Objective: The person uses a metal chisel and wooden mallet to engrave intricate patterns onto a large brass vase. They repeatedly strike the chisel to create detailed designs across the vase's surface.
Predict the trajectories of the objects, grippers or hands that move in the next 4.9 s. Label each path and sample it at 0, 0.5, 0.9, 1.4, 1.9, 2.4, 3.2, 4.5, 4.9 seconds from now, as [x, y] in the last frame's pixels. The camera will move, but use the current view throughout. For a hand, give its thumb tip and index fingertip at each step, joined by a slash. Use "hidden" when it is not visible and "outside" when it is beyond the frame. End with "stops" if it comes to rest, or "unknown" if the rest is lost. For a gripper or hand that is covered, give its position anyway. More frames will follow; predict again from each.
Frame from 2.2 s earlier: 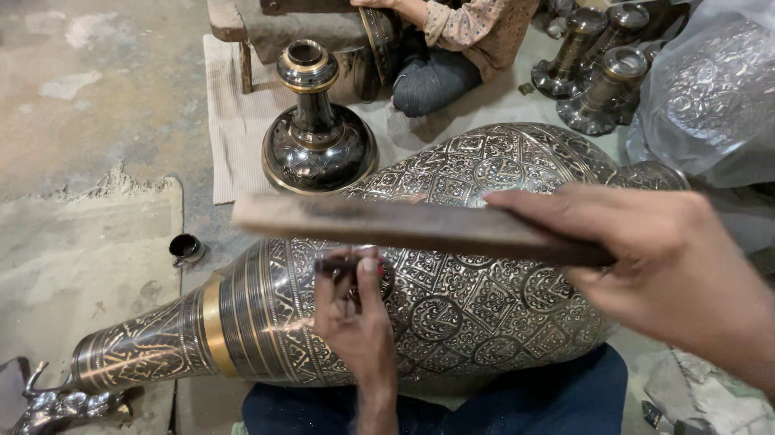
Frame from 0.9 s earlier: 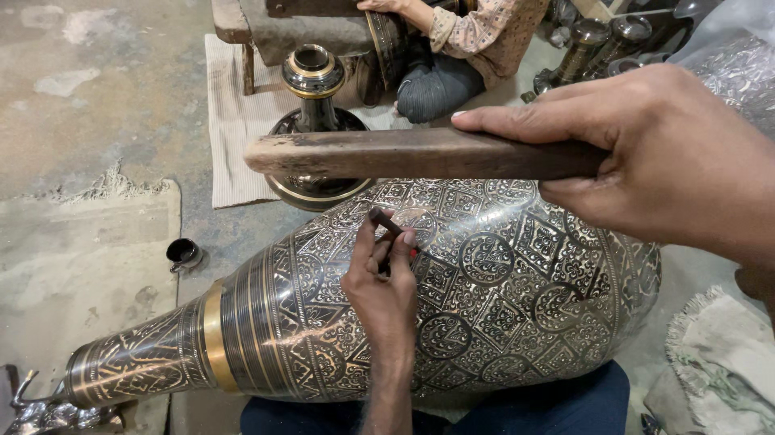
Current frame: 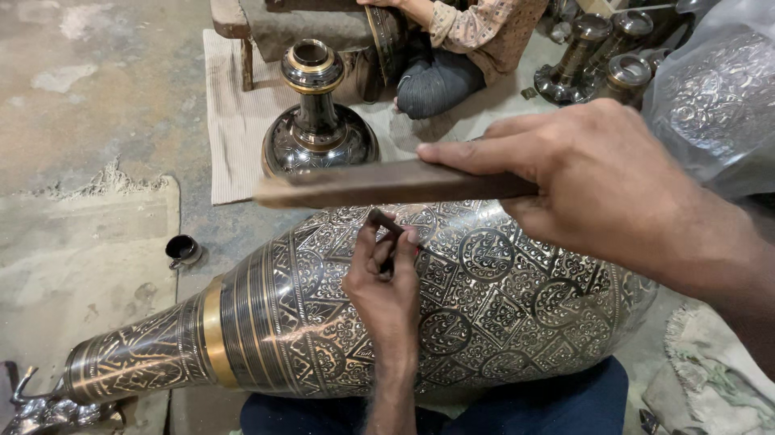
flat wooden mallet stick: [400, 185] [431, 196] [433, 195] [389, 179] [443, 200] [398, 197] [414, 210] [392, 199] [408, 201]
small metal chisel: [392, 227] [397, 229] [399, 228] [397, 226] [402, 229] [404, 228] [411, 238] stops
left hand: [408, 233]/[394, 223] [413, 233]/[394, 219] [415, 231]/[395, 219] [416, 234]/[401, 222] [420, 233]/[410, 223] [420, 237]/[410, 221] [426, 239]/[418, 229] [430, 244]/[421, 233] [435, 246]/[428, 233]
right hand: [496, 191]/[427, 146] [514, 198]/[444, 159] [519, 196]/[453, 153] [511, 200]/[449, 153] [515, 197]/[454, 162] [518, 212]/[459, 164] [522, 212]/[459, 167] [550, 217]/[487, 169] [563, 217]/[500, 167]

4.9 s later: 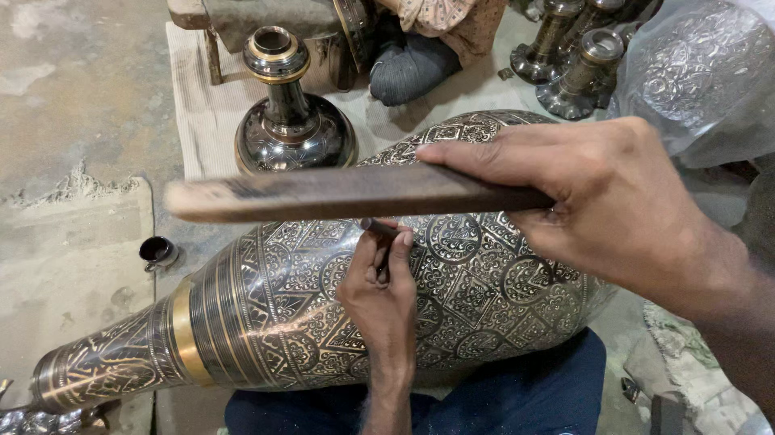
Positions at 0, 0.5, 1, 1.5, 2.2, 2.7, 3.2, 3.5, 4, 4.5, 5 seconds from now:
flat wooden mallet stick: [361, 193] [390, 195] [422, 206] [481, 205] [696, 300] [541, 307] [452, 284] [462, 266] [457, 243] [432, 277] [450, 267]
small metal chisel: [383, 228] [389, 227] [396, 236] [391, 231] [353, 265] [371, 283] [371, 284] [366, 284] stops
left hand: [404, 237]/[397, 225] [407, 239]/[403, 233] [410, 239]/[404, 232] [409, 249]/[406, 238] [352, 287]/[347, 248] [365, 306]/[378, 269] [361, 300]/[376, 275] [363, 307]/[370, 280] [359, 308]/[369, 279] [357, 307]/[369, 282] [356, 307]/[366, 291]
right hand: [517, 202]/[448, 154] [519, 201]/[458, 164] [528, 201]/[470, 162] [579, 191]/[531, 169] [640, 375]/[636, 328] [557, 400]/[565, 354] [500, 354]/[503, 307] [491, 357]/[498, 313] [486, 352]/[496, 314] [481, 353]/[487, 327] [476, 360]/[486, 327]

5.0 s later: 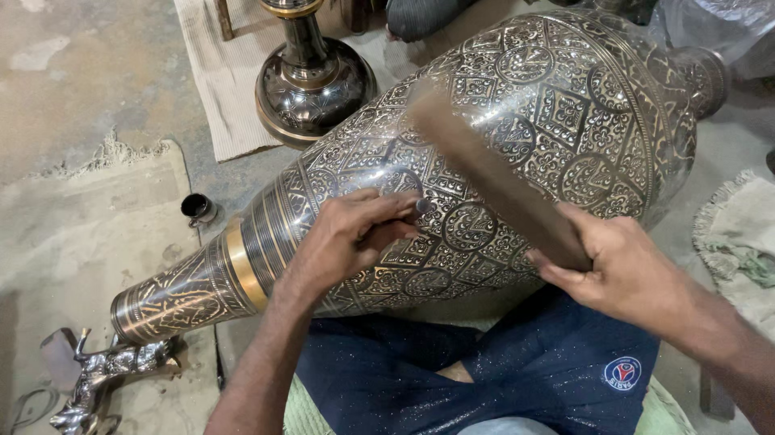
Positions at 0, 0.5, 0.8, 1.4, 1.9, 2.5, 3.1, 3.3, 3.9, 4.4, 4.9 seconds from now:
flat wooden mallet stick: [500, 181] [495, 179] [469, 214] [477, 212] [465, 215] [459, 226] [484, 206] [484, 214] [516, 190] [442, 235] [528, 220]
small metal chisel: [419, 209] [419, 213] [411, 220] [410, 220] [409, 226] [403, 234] [414, 230] [411, 232] [409, 237] [404, 243] [399, 249]
left hand: [410, 227]/[418, 211] [406, 231]/[418, 208] [404, 234]/[418, 206] [400, 235]/[414, 208] [400, 239]/[415, 215] [391, 241]/[415, 219] [390, 244]/[409, 227] [392, 249]/[405, 228] [375, 250]/[404, 227] [369, 254]/[401, 227] [372, 260]/[397, 237]
right hand: [536, 269]/[542, 237] [524, 266]/[525, 240] [524, 267]/[532, 247] [521, 279]/[535, 245] [515, 275]/[511, 238] [509, 282]/[519, 257] [515, 285]/[523, 271] [503, 287]/[516, 272] [505, 289]/[516, 268] [493, 290]/[499, 265] [485, 290]/[492, 262]

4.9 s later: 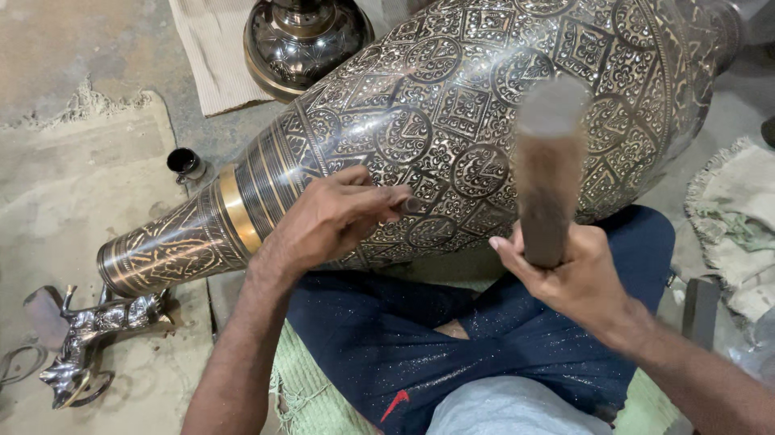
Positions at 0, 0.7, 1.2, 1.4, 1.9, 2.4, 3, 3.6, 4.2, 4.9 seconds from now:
flat wooden mallet stick: [549, 175] [617, 192] [635, 185] [643, 171] [584, 158] [619, 151] [594, 150] [535, 169] [529, 172] [615, 159]
small metal chisel: [408, 205] [488, 146] [492, 144] [498, 146] [506, 151] [501, 158] [502, 159] [486, 167] [479, 174] [488, 175]
left hand: [378, 218]/[408, 191] [475, 169]/[492, 132] [482, 167]/[496, 124] [485, 166]/[502, 125] [493, 169]/[505, 143] [485, 176]/[504, 140] [487, 176]/[496, 156] [481, 181]/[495, 161] [466, 179]/[490, 164] [467, 186]/[491, 163]
right hand: [499, 250]/[507, 221] [587, 284]/[597, 264] [628, 275]/[649, 246] [624, 257]/[649, 233] [593, 248]/[602, 229] [588, 236]/[602, 220] [582, 245]/[594, 212] [576, 243]/[587, 224] [578, 238]/[590, 221] [563, 245]/[568, 221]

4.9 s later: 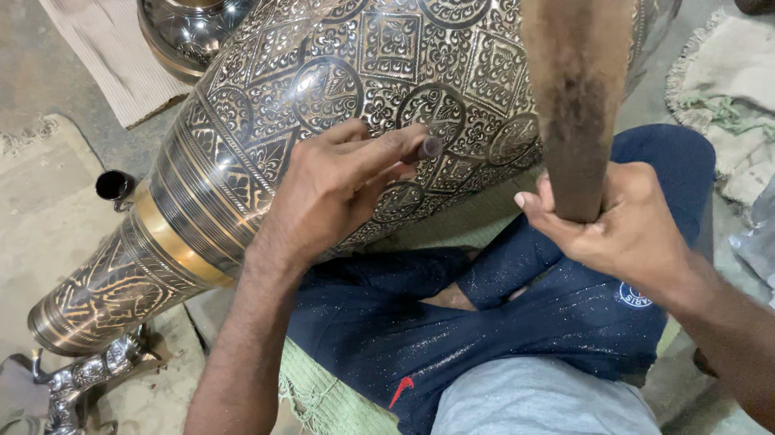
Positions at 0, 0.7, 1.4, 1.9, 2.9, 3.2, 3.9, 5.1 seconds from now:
flat wooden mallet stick: [576, 91] [470, 142] [557, 116] [473, 152] [604, 147] [661, 123] outside [170, 210]
small metal chisel: [425, 150] [409, 161] [423, 165] [411, 169] [177, 275] [163, 231] [259, 189] [273, 213]
left hand: [404, 168]/[423, 135] [397, 174]/[415, 142] [392, 181]/[406, 160] [384, 187]/[412, 149] [198, 264]/[165, 263] [189, 233]/[154, 212] [286, 189]/[236, 172] [285, 185]/[263, 181]
right hand: [537, 210]/[537, 179] [535, 207]/[537, 173] [535, 215]/[534, 186] [532, 209]/[533, 168] [576, 237]/[585, 211] [620, 204]/[617, 165] [623, 78]/outside [350, 36]/[323, 18]

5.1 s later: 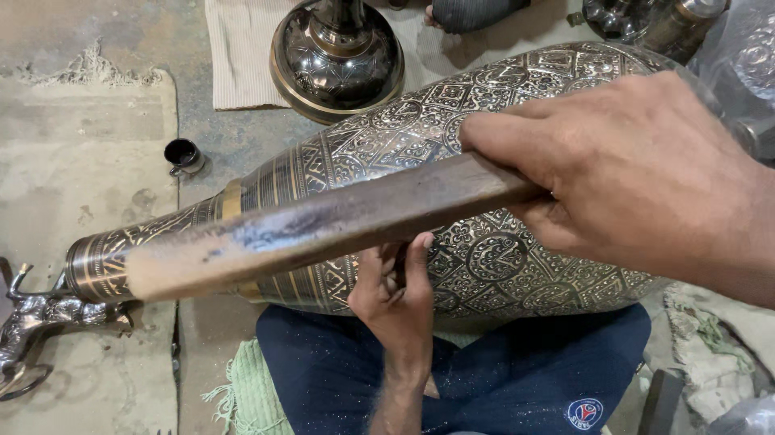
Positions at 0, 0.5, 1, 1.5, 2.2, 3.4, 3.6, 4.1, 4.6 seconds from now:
flat wooden mallet stick: [339, 225] [398, 231] [393, 233] [364, 256] [426, 247] [484, 210] [475, 222] [397, 256] [443, 247]
small metal chisel: [397, 256] [402, 265] [409, 263] [408, 278] [414, 281] [412, 250] [412, 250] [416, 263] [420, 275]
left hand: [418, 241]/[402, 229] [420, 246]/[412, 236] [420, 247]/[417, 241] [421, 250]/[417, 245] [425, 254]/[421, 244] [437, 247]/[408, 228] [434, 249]/[401, 229] [421, 256]/[421, 253] [434, 255]/[428, 249]
right hand: [544, 186]/[530, 164] [541, 191]/[524, 165] [541, 184]/[536, 169] [537, 199]/[530, 171] [555, 215]/[540, 187] [581, 285]/[593, 222] [591, 282]/[592, 210] [575, 257]/[581, 230] [583, 248]/[589, 224]

